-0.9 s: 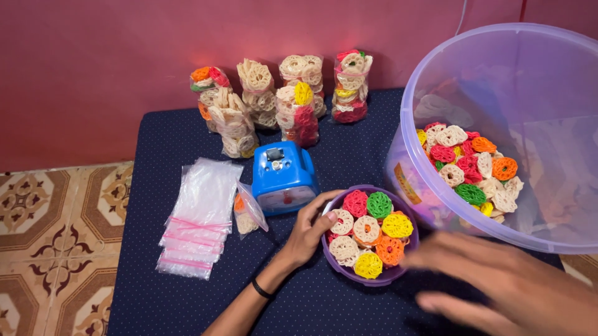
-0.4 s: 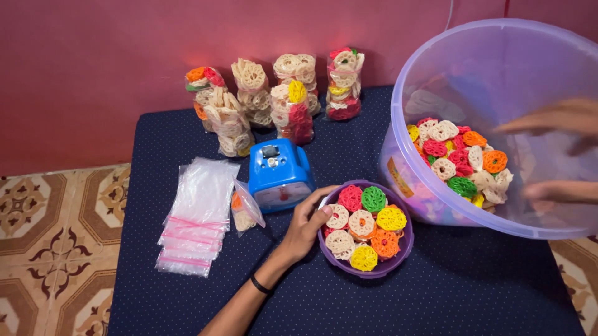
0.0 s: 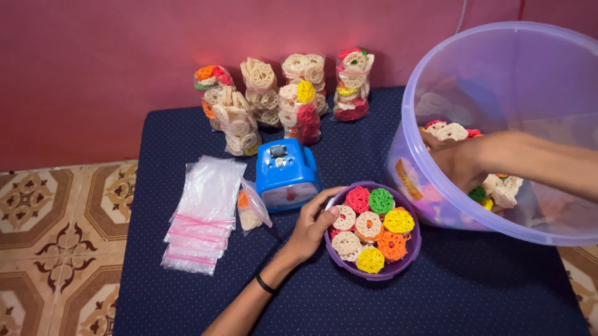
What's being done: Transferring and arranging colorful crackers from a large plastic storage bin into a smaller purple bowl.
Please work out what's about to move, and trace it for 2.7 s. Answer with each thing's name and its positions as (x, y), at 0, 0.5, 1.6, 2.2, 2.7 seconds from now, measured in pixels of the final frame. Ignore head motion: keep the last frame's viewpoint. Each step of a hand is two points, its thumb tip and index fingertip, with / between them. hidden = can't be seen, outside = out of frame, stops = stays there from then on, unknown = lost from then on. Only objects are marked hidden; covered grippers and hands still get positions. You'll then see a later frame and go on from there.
handful of red and white crackers: hidden hidden (442, 156) (492, 180) (503, 174)
right hand: (452, 221)/(400, 156) (431, 209)/(400, 161) (435, 165)/(437, 159) (490, 194)/(454, 166) (501, 179)/(458, 165)

